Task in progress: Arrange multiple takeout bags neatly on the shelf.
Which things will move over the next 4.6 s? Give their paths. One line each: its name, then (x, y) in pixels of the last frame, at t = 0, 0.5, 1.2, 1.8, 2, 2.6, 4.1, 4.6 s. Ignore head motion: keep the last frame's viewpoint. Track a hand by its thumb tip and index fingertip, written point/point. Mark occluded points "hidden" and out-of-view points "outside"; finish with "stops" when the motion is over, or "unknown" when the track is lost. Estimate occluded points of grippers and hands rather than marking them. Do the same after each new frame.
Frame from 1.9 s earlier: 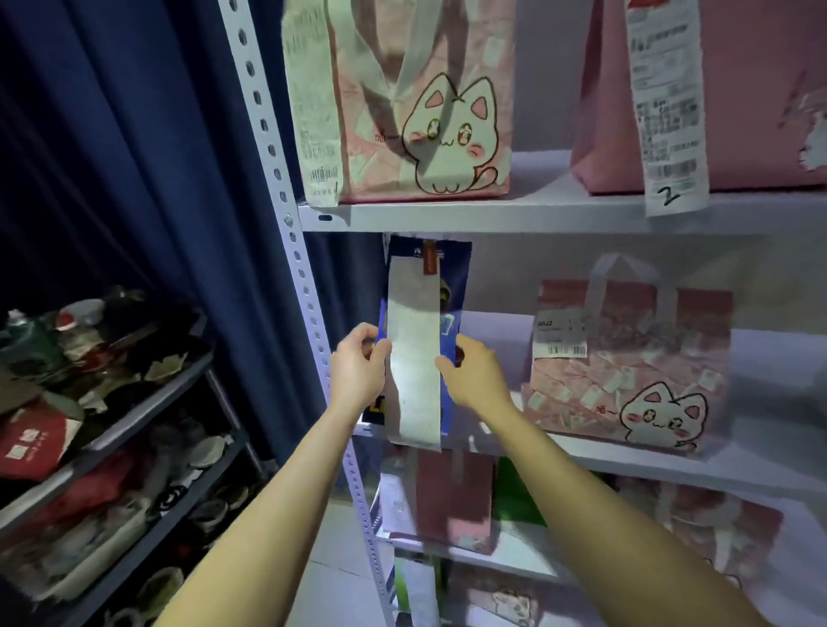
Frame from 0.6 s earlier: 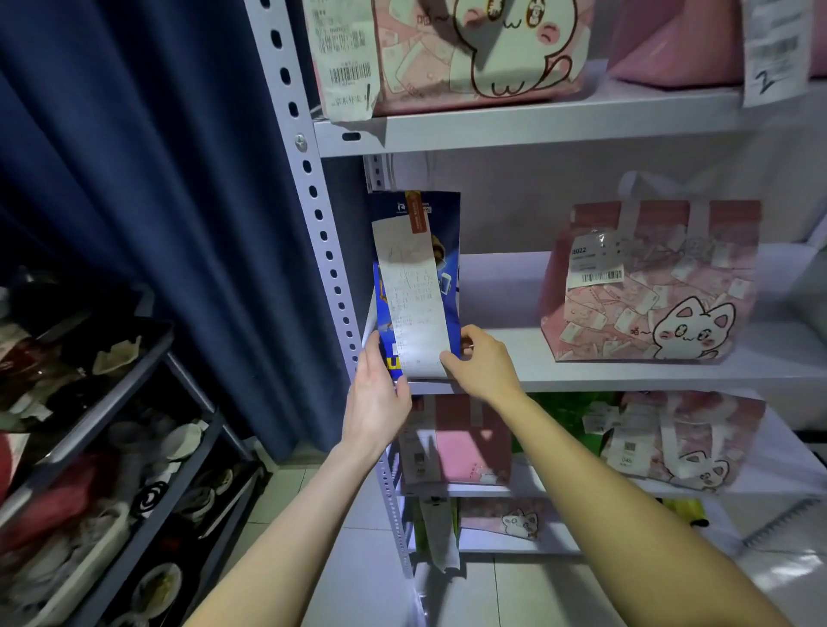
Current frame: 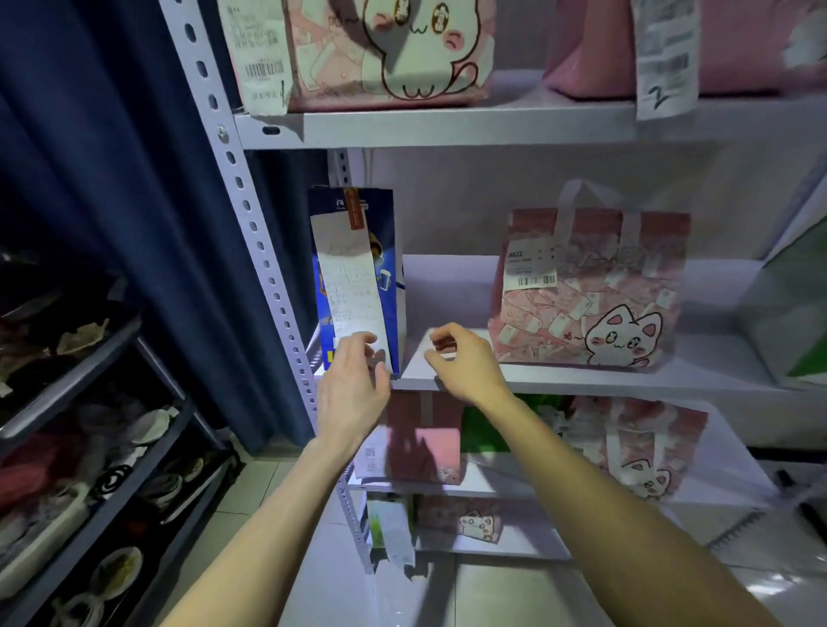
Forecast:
pink cat bag with small barcode label: (591, 290) (591, 290) (663, 261) (676, 260) stops
green pizza bag marked 14: (791, 310) (791, 310) (791, 310) (791, 310) (814, 304) outside (489, 283) (493, 272)
left hand: (378, 362)/(373, 340) (521, 346)/(483, 313) (609, 314)/(585, 283) (757, 322)/(750, 307) outside/(796, 306) outside (463, 340)/(455, 331) (513, 308)/(515, 291)
right hand: (429, 350)/(432, 337) (624, 334)/(654, 328) (698, 307)/(731, 292) outside outside outside (551, 339)/(554, 319) (589, 322)/(592, 319)

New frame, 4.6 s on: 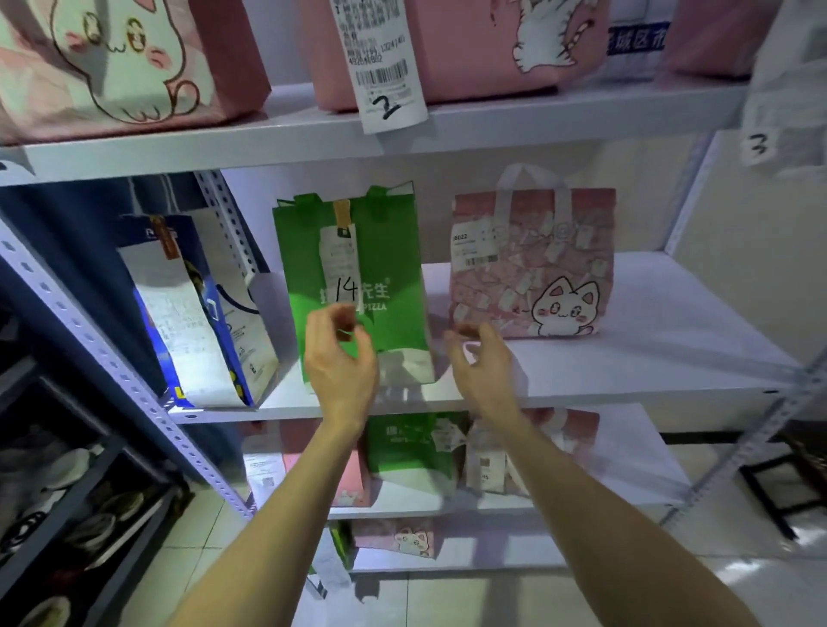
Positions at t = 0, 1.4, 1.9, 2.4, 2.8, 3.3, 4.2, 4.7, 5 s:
pink cat bag with small barcode label: (532, 264) (589, 415) outside outside (509, 622) (509, 548) (506, 566) stops
left hand: (354, 328)/(351, 311) (465, 409)/(464, 385) (428, 621)/(433, 601) outside (446, 611)/(446, 596) (458, 550)/(455, 536) (461, 626)/(459, 598) outside/(436, 619) outside/(412, 623)
right hand: (450, 334)/(458, 330) (689, 423)/(690, 438) outside outside (559, 621)/(554, 622) (548, 546)/(545, 540) (535, 606)/(541, 588) outside/(507, 611) outside/(482, 626)

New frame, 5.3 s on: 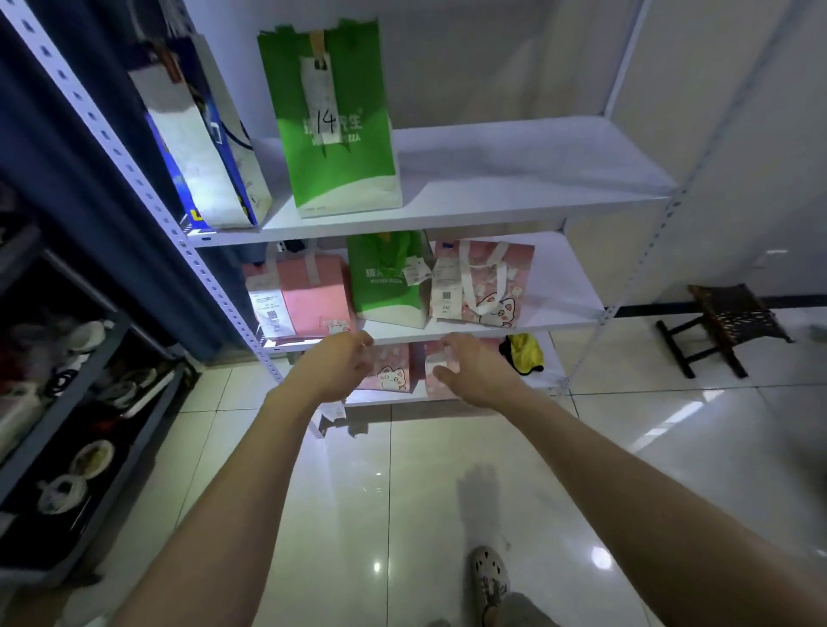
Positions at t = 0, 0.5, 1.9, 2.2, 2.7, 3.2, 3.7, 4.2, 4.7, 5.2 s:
pink cat bag with receipt 046: (481, 282) (481, 282) (495, 362) (466, 366) (467, 246) (497, 160) (487, 142) (496, 141) (511, 145) (511, 145)
left hand: (364, 359)/(369, 340) (412, 349)/(408, 333) (400, 363)/(399, 349) (374, 383)/(374, 367) (399, 298)/(388, 273) (437, 201)/(434, 209) (441, 189)/(443, 192) (459, 206)/(447, 191) (422, 312)/(418, 298) (363, 341)/(363, 335)
right hand: (436, 367)/(444, 341) (485, 338)/(491, 320) (546, 336)/(537, 331) (518, 351)/(504, 340) (543, 211)/(527, 193) (545, 120)/(591, 67) (540, 149)/(542, 138) (546, 198)/(553, 188) (500, 279)/(496, 268) (442, 315)/(437, 306)

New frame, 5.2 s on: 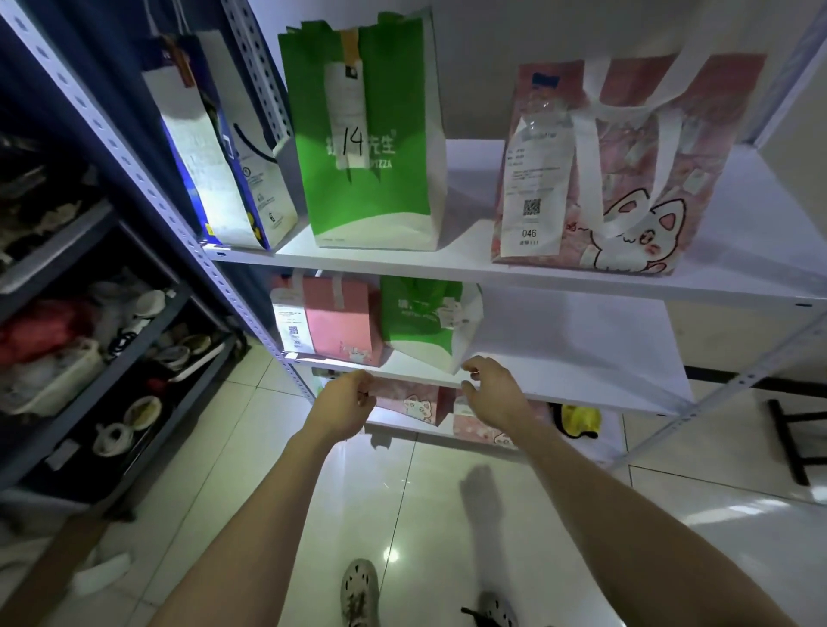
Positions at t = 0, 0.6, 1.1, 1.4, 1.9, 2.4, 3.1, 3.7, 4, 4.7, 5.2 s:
green Mister Pizza bag with barcode tag: (429, 322) (429, 322) (429, 322) (429, 322) (429, 322) (429, 322) (441, 317) (456, 317) stops
pink cat bag marked 39: (408, 398) (408, 398) (408, 398) (408, 398) (408, 398) (408, 398) (408, 398) (408, 398) (408, 398) (411, 372) (413, 389)
left hand: (367, 397)/(371, 386) (293, 400)/(296, 389) (269, 397)/(273, 389) (278, 389)/(282, 380) (323, 374)/(328, 367) (374, 374)/(383, 367) (364, 414)/(368, 406) (391, 450)/(395, 441) (385, 452)/(388, 444) (382, 399)/(371, 389) (384, 401)/(379, 393)
right hand: (467, 382)/(466, 367) (393, 392)/(394, 385) (356, 404)/(361, 395) (358, 396)/(362, 388) (398, 390)/(402, 383) (442, 380)/(446, 373) (469, 342)/(473, 346) (459, 432)/(468, 426) (427, 441)/(438, 428) (424, 402)/(444, 401) (435, 417)/(442, 411)

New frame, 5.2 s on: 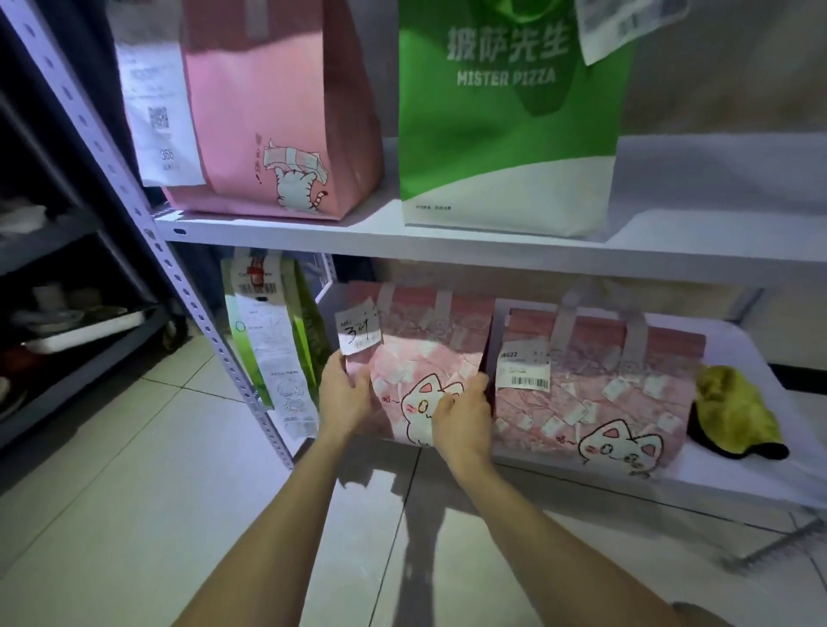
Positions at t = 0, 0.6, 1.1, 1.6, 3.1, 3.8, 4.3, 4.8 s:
green Mister Pizza bag with barcode tag: (514, 103) (514, 103) (514, 103) (514, 103) (501, 68) (513, 59) (394, 275) (361, 366)
pink cat bag marked 39: (416, 362) (398, 406) (561, 300) outside outside stops
left hand: (361, 368)/(354, 356) (305, 385)/(312, 390) (446, 212)/(464, 190) (780, 103)/(774, 54) (419, 158)/(409, 154) (399, 186)/(409, 180) (349, 349)/(335, 381) (347, 403)/(340, 422)
right hand: (457, 397)/(470, 387) (470, 418)/(483, 423) (760, 304)/(775, 307) outside (566, 156)/(559, 148) (593, 180)/(570, 179) (538, 407)/(524, 379) (457, 450)/(426, 438)

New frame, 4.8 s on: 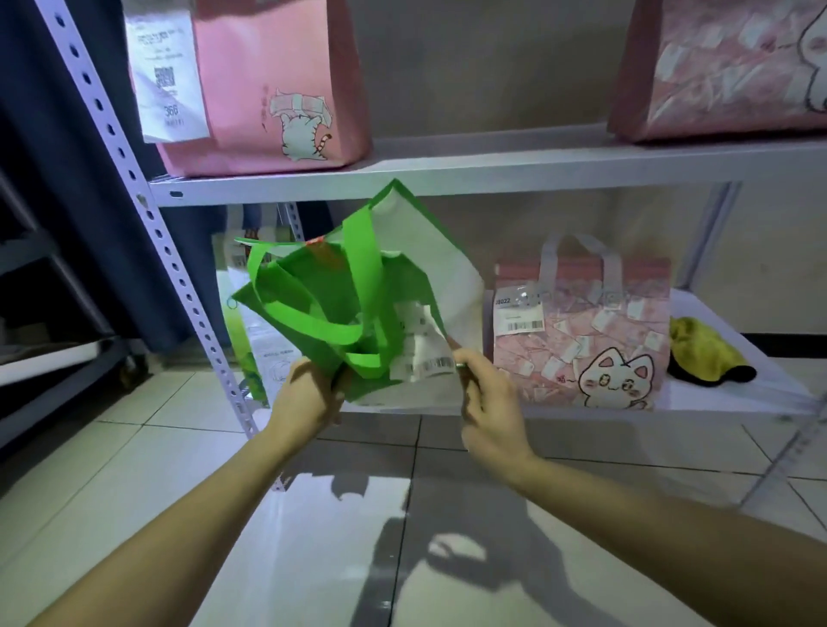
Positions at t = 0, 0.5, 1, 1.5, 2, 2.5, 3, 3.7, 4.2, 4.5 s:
pink cat bag with small barcode label: (581, 334) (581, 334) (581, 334) (581, 334) (581, 334) (581, 334) (581, 334) (581, 334) (581, 334) (596, 349)
green Mister Pizza bag with barcode tag: (368, 304) (402, 321) stops
narrow light green bag with long receipt: (256, 323) (256, 323) (256, 323) (274, 318) (286, 322) (251, 390) (352, 163) (507, 6) (506, 31) (506, 31)
left hand: (349, 365)/(342, 389) (362, 356)/(369, 364) (322, 343)/(319, 330) (248, 336)/(212, 317) (260, 330)/(252, 341) (216, 342)/(192, 354) (267, 124)/(274, 155) (459, 132)/(450, 100) (528, 279)/(517, 245) (558, 294)/(539, 296)
right hand: (469, 385)/(440, 365) (472, 385)/(455, 371) (421, 378)/(432, 353) (354, 369)/(351, 358) (343, 374)/(351, 364) (290, 352)/(303, 385) (407, 79)/(411, 139) (521, 129)/(539, 125) (635, 309)/(679, 283) (654, 312)/(660, 319)

